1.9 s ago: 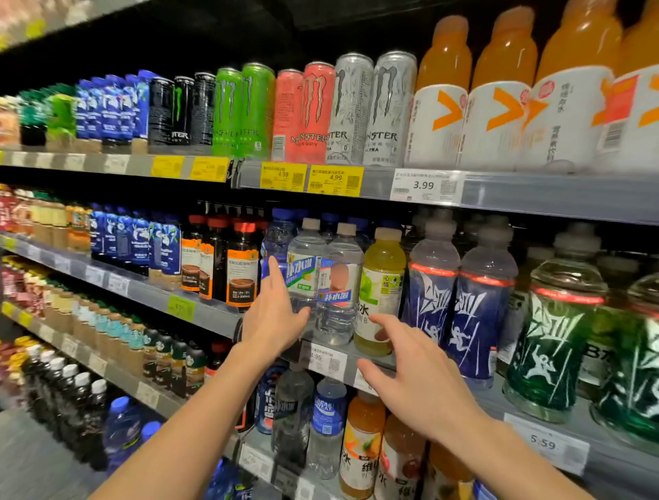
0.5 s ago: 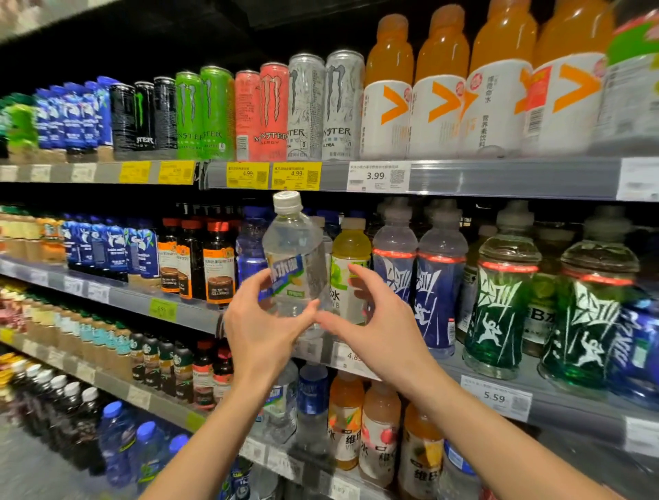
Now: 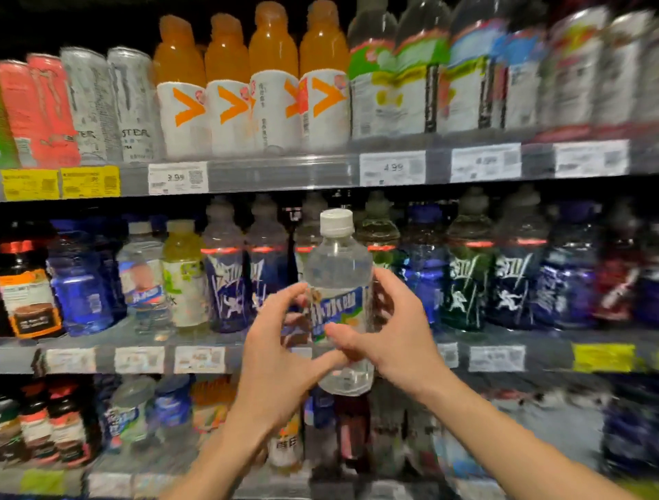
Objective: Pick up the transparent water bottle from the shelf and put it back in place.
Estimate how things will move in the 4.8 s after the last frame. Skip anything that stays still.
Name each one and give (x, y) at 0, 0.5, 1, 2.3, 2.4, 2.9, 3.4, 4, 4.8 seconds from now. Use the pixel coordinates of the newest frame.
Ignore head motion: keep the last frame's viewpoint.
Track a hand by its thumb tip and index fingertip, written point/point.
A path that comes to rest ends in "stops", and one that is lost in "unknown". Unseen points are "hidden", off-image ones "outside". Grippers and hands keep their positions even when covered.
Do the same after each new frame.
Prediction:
clear water bottle with blue-green label: (340, 304) (598, 309) outside outside outside outside outside outside hidden
red Sting bottle with black cap: (616, 270) (616, 270) (616, 270) (644, 284) (623, 297) (573, 308) (577, 309) (517, 319) (365, 421)
left hand: (360, 349)/(320, 286) (611, 378)/(596, 326) outside outside outside/(658, 245) (594, 257)/(607, 257) (601, 250)/(605, 254) (543, 255)/(544, 254) (363, 401)/(358, 370)
right hand: (325, 333)/(344, 282) (578, 329)/(581, 285) outside outside outside (635, 286)/outside (625, 280)/outside (524, 335)/(527, 268) (358, 457)/(359, 397)

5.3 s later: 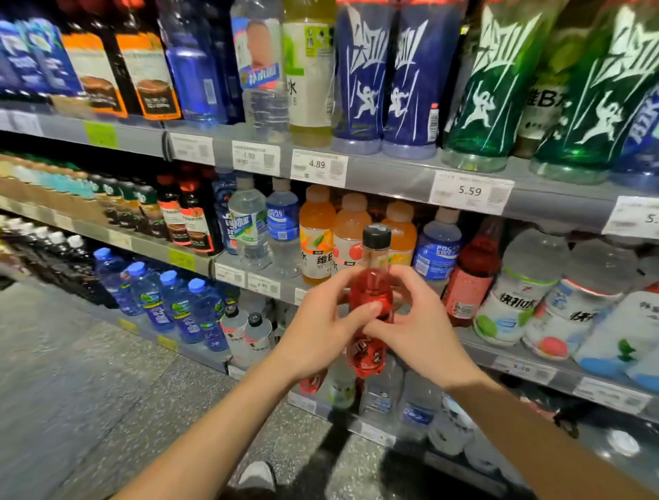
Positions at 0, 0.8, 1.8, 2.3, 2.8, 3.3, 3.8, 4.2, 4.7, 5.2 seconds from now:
red Sting bottle with black cap: (371, 305) (331, 339) (360, 365) (340, 364) (330, 373) (330, 369) (324, 385) (324, 385) (324, 385) (333, 368)
pale drink bottle with white cap and green label: (341, 383) hidden (334, 371) (300, 355) (275, 362) (259, 352) (262, 344) (275, 340) (283, 345) (284, 339)
left hand: (376, 301)/(376, 268) (317, 363)/(323, 325) (323, 375)/(332, 362) (308, 352)/(305, 332) (280, 353)/(284, 322) (267, 338)/(266, 318) (270, 332)/(263, 317) (279, 332)/(275, 316) (272, 342)/(281, 328) (294, 355)/(283, 311)
right hand: (362, 318)/(367, 277) (326, 309)/(332, 309) (353, 346)/(361, 337) (333, 346)/(341, 337) (331, 357)/(329, 350) (324, 354)/(331, 337) (312, 375)/(305, 341) (323, 344)/(306, 331) (309, 344)/(305, 324) (333, 354)/(331, 341)

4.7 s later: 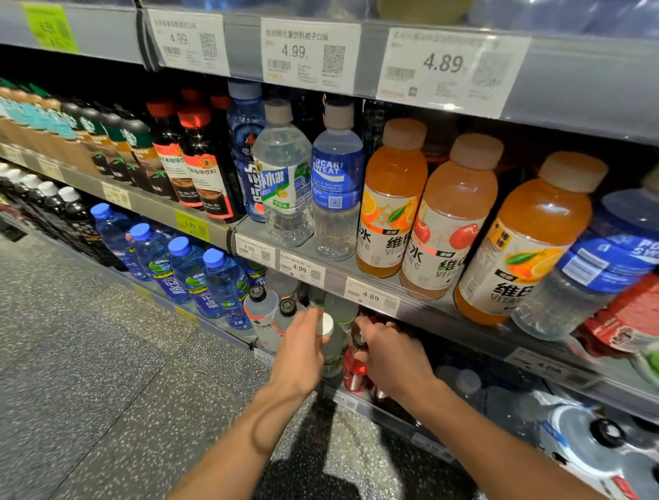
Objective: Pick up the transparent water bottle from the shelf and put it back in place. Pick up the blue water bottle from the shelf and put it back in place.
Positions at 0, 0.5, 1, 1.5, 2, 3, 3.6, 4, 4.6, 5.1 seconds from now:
red Sting bottle with black cap: (380, 393) (390, 375) (381, 373) (389, 375) (403, 427) hidden hidden hidden hidden hidden
pale drink bottle with white cap and green label: (329, 348) (330, 340) (324, 332) (324, 332) hidden hidden hidden hidden hidden hidden
left hand: (313, 340)/(325, 322) (341, 358)/(327, 298) (351, 366)/(349, 311) (354, 358)/(344, 307) (365, 313)/(353, 290) outside outside outside unknown
right hand: (362, 347)/(357, 319) (396, 363)/(392, 344) (381, 356)/(381, 340) (388, 373)/(392, 332) (386, 330)/(388, 273) unknown

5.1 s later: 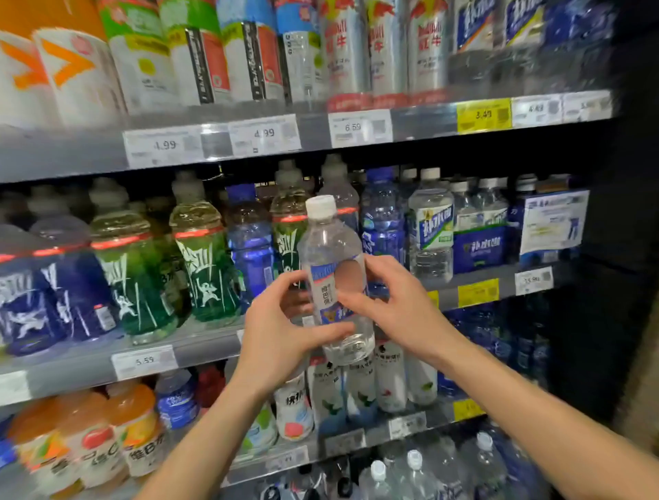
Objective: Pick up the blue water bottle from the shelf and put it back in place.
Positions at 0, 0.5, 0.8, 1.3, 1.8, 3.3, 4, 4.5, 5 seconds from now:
clear water bottle with blue-pink label: (337, 281) (450, 254) (462, 242) (463, 242) (449, 218) (357, 239) hidden hidden hidden
blue water bottle with blue cap: (383, 227) (383, 227) (383, 227) (402, 232) (365, 235) (220, 300) outside outside outside
left hand: (350, 333)/(322, 282) (418, 295)/(406, 243) (418, 222)/(382, 159) (430, 243)/(409, 180) (400, 224)/(359, 173) (235, 285)/(197, 236) outside outside outside
right hand: (334, 295)/(335, 277) (424, 276)/(452, 263) (438, 260)/(467, 253) (439, 260)/(460, 247) (425, 242)/(446, 230) (204, 337)/(238, 255) outside outside outside

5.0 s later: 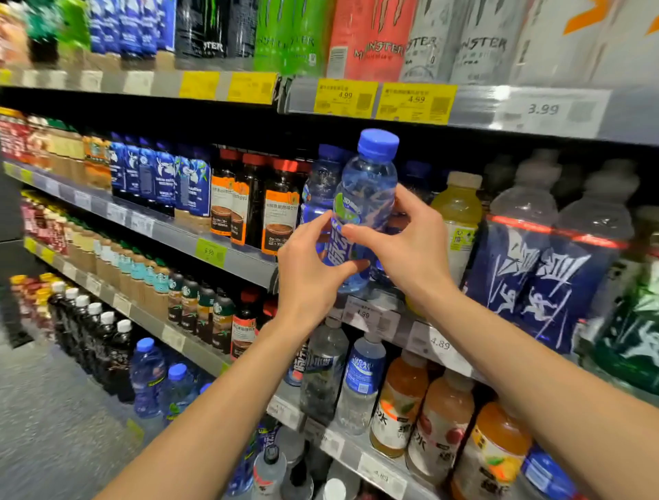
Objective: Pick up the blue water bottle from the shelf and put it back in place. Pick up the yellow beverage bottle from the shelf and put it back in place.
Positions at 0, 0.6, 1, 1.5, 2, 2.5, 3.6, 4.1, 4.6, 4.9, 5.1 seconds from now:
blue water bottle with blue cap: (358, 211) (357, 216) (343, 218) stops
yellow vitamin drink bottle: (451, 237) (451, 237) (451, 237) (439, 246) (466, 230) (550, 326) outside outside outside outside outside
left hand: (368, 259)/(336, 207) (359, 247)/(344, 228) (359, 258)/(350, 234) (457, 291)/(420, 262) (474, 293)/(455, 249) (554, 402)/(509, 326) outside outside outside outside outside
right hand: (344, 228)/(364, 197) (343, 213)/(364, 206) (381, 246)/(389, 219) (494, 291)/(492, 283) (489, 280)/(511, 234) (514, 355)/(534, 303) outside outside outside/(471, 497) outside outside

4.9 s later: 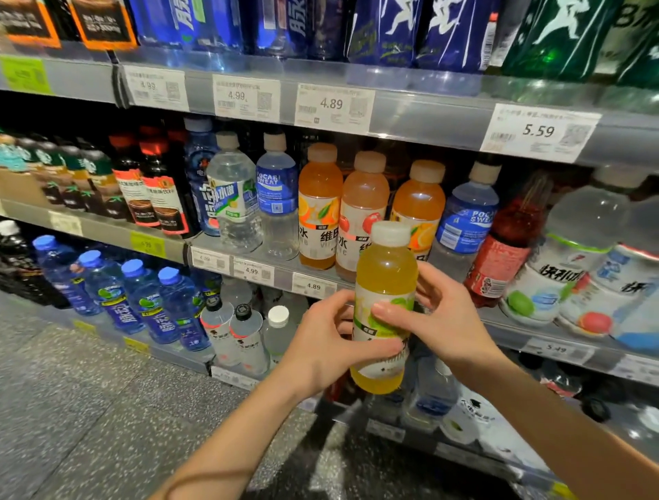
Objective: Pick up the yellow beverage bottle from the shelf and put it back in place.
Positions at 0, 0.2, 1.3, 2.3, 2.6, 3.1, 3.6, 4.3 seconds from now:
yellow vitamin drink bottle: (383, 307) (394, 310) outside outside outside outside outside outside
green sports drink bottle with nozzle cap: (561, 26) (561, 26) (561, 26) outside outside outside (475, 50) (447, 265)
left hand: (393, 347)/(378, 303) (402, 351)/(389, 304) outside outside outside outside (577, 95)/outside (476, 322)/(453, 256)
right hand: (375, 313)/(379, 267) (394, 316)/(393, 263) outside outside outside outside outside (456, 295)/(488, 205)

